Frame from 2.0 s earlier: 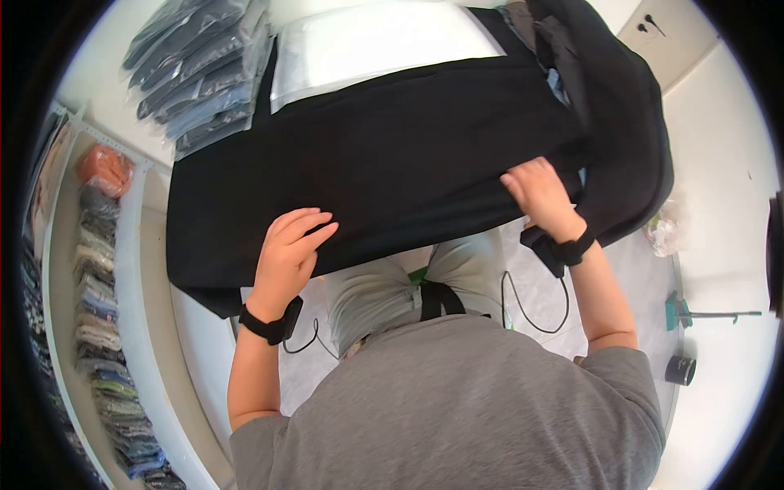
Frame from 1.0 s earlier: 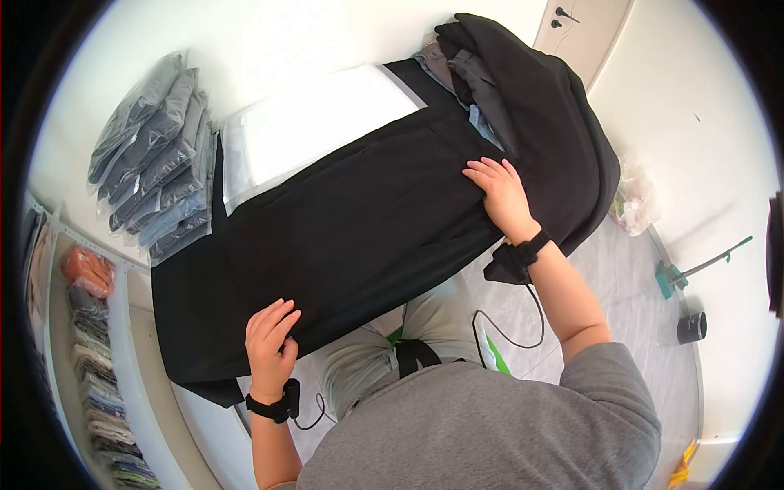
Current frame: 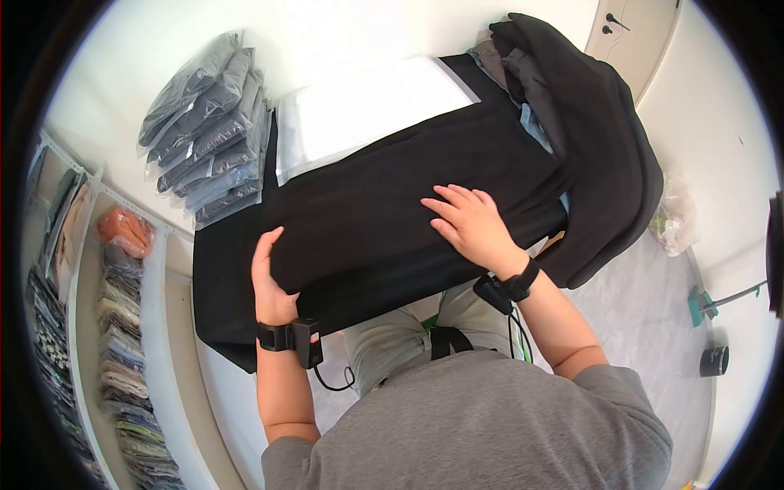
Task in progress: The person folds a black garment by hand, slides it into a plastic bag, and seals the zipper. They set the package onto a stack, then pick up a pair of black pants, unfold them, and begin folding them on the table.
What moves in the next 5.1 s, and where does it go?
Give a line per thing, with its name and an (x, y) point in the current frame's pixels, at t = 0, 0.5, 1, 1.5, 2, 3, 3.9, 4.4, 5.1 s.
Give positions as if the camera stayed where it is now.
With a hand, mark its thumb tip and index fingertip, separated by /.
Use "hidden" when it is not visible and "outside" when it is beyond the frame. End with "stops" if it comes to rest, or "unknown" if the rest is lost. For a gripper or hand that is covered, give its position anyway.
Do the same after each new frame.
black garment: (398, 196) (352, 217) (387, 188) (431, 194) (421, 193) (416, 204) (425, 205) (439, 194) (457, 170)
left hand: (310, 262)/(286, 227) (237, 300)/(225, 287) (297, 121)/(309, 118) (403, 194)/(398, 167) (414, 274)/(437, 239) (367, 286)/(384, 265) (374, 238)/(368, 227) (408, 206)/(391, 167) (510, 250)/(495, 188)
right hand: (435, 224)/(428, 201) (356, 279)/(346, 248) (485, 156)/(470, 163) (485, 165)/(474, 167) (481, 156)/(475, 153) (483, 203)/(483, 201) (488, 193)/(480, 195) (489, 199)/(481, 189) (500, 176)/(486, 188)

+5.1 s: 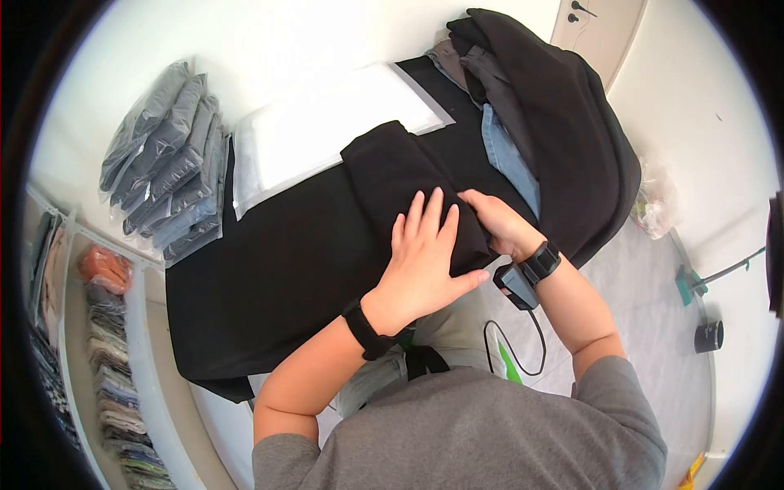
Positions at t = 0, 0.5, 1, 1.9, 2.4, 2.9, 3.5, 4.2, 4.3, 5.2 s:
black garment: (410, 190) (408, 192) (470, 200) (450, 201) (453, 205) (505, 219) (467, 231) (436, 214) (437, 216) (447, 241)
translucent zipper bag with logo: hidden hidden (327, 125) (328, 123) (329, 156) (368, 188) (354, 196) (346, 203) stops
left hand: (473, 272)/(452, 207) (461, 291)/(466, 224) (258, 183)/(253, 175) (250, 192)/(249, 188) (316, 218)/(306, 218) (314, 245)/(319, 221) (372, 231)/(368, 224) (412, 259)/(412, 224) (401, 248)/(401, 216) (355, 264)/(351, 246)
right hand: (459, 191)/(446, 203) (424, 188)/(422, 188) (485, 196)/(474, 181) (475, 198)/(472, 181) (480, 198)/(474, 182) (531, 219)/(516, 210) (500, 221)/(492, 198) (459, 231)/(467, 202) (459, 233)/(480, 189) (485, 218)/(476, 212)

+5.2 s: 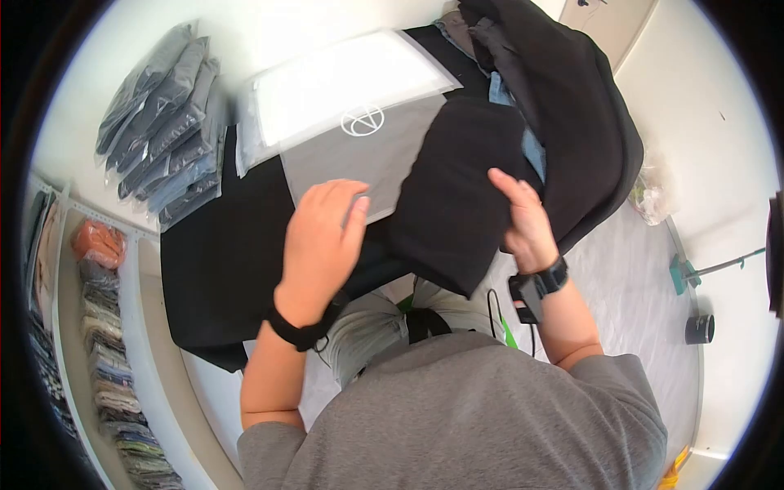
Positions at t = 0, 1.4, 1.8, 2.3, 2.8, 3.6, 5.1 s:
black garment: (456, 194) (434, 300) (443, 268) (419, 257) (392, 174) (378, 174) (400, 134)
translucent zipper bag with logo: (358, 147) (378, 132) (364, 134) (366, 141) (390, 153) (381, 158) (382, 132)
left hand: (366, 209)/(362, 191) (340, 196)/(361, 151) (335, 215)/(367, 157) (341, 221)/(373, 167) (387, 252)/(425, 213) (385, 239)/(403, 194) (380, 240)/(402, 199)
right hand: (495, 172)/(485, 167) (465, 252)/(444, 240) (459, 224)/(443, 217) (431, 204)/(418, 210) (410, 127)/(422, 138) (402, 130)/(407, 136) (302, 133)/(303, 102)

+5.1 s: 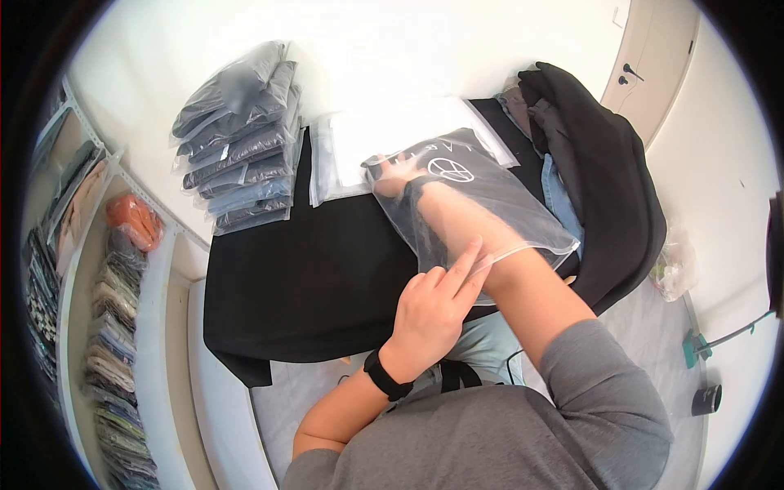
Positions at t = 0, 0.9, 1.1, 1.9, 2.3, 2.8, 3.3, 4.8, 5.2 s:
black garment: (472, 202) (456, 210) (458, 211) (462, 224) (462, 224) (462, 241) (453, 241) (447, 227) (447, 228)
translucent zipper bag with logo: (466, 200) (459, 207) (461, 209) (458, 221) (443, 239) (445, 262) (443, 257) (442, 241) (441, 235)
left hand: (459, 290)/(486, 259) (445, 308)/(467, 282) (442, 312)/(465, 285) (396, 314)/(420, 293) (336, 244)/(332, 240) (356, 298)/(350, 265) (368, 326)/(388, 299) (353, 263)/(355, 290) (418, 282)/(414, 244)
right hand: (380, 182)/(383, 153) (443, 234)/(425, 194) (457, 229)/(438, 191) (486, 365)/(458, 333) (524, 215)/(525, 211) (534, 258)/(534, 232) (522, 291)/(507, 281) (502, 277)/(510, 246) (444, 275)/(439, 248)

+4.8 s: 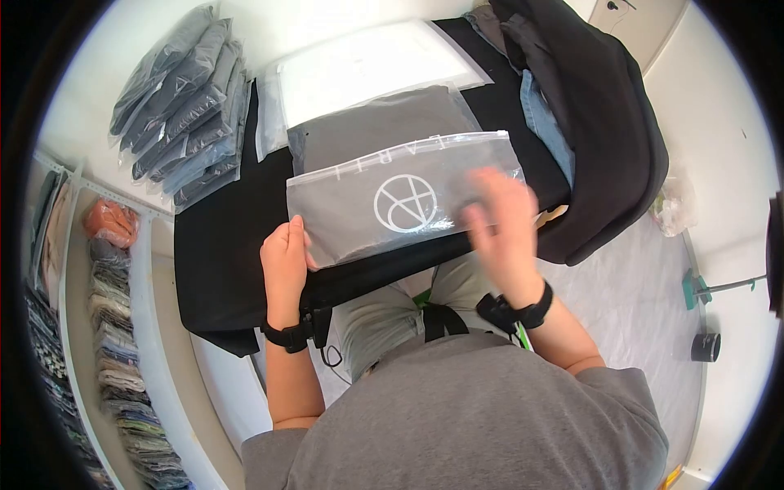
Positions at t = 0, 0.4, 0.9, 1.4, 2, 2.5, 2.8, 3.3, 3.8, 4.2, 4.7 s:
black garment: (392, 159) (384, 161) (383, 167) (386, 168) (380, 164) (384, 165) (386, 166) (389, 160) (407, 152) stops
translucent zipper bag with logo: (398, 175) (389, 170) (390, 174) (390, 172) (385, 170) (387, 171) (388, 172) (395, 171) (396, 173) (403, 164) (411, 157)
left hand: (296, 217)/(305, 246) (365, 230)/(354, 186) (379, 223)/(371, 177) (371, 223)/(370, 185) (366, 207)/(366, 155) (367, 207)/(368, 156) (367, 208)/(368, 156) (360, 192)/(359, 137) (348, 143)/(373, 101) (454, 236)/(458, 195) (481, 131)/(475, 129)
right hand: (469, 214)/(475, 175) (401, 216)/(391, 185) (415, 209)/(404, 173) (419, 207)/(406, 173) (431, 192)/(406, 161) (432, 193)/(407, 163) (432, 193)/(407, 162) (488, 144)/(486, 134) (481, 148)/(486, 151) (483, 140)/(486, 147) (491, 134)/(489, 139)

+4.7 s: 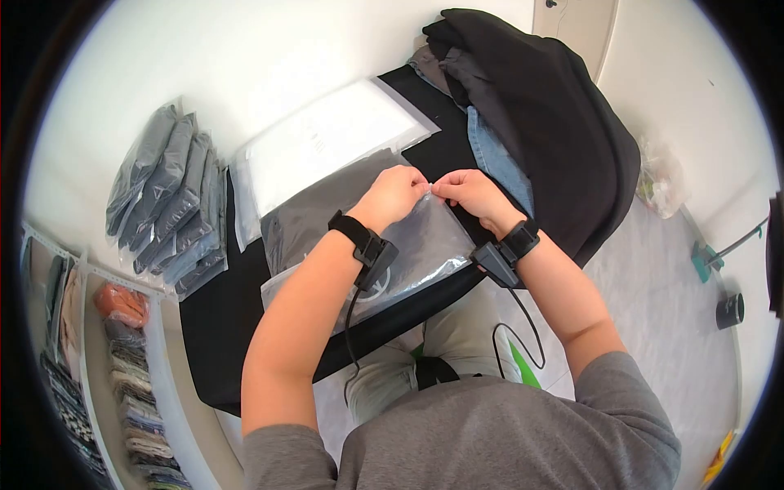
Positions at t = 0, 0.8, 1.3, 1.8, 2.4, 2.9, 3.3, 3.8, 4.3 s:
black garment: (355, 220) (355, 220) (327, 249) (336, 243) (305, 209) (352, 264) stops
translucent zipper bag with logo: (365, 230) (358, 245) (346, 249) (351, 246) (314, 196) (355, 261) stops
left hand: (424, 188)/(421, 187) (268, 283)/(265, 279) (323, 344)/(318, 307) (318, 331)/(315, 284) (186, 237)/(206, 234) (241, 236)/(232, 230) (326, 307)/(322, 254) (324, 304)/(324, 256) (223, 264)/(232, 258)
right hand: (434, 189)/(434, 195) (433, 187)/(434, 193) (410, 306)/(382, 278) (431, 282)/(405, 246) (422, 115)/(414, 110) (386, 158)/(392, 139) (376, 268)/(348, 241) unknown

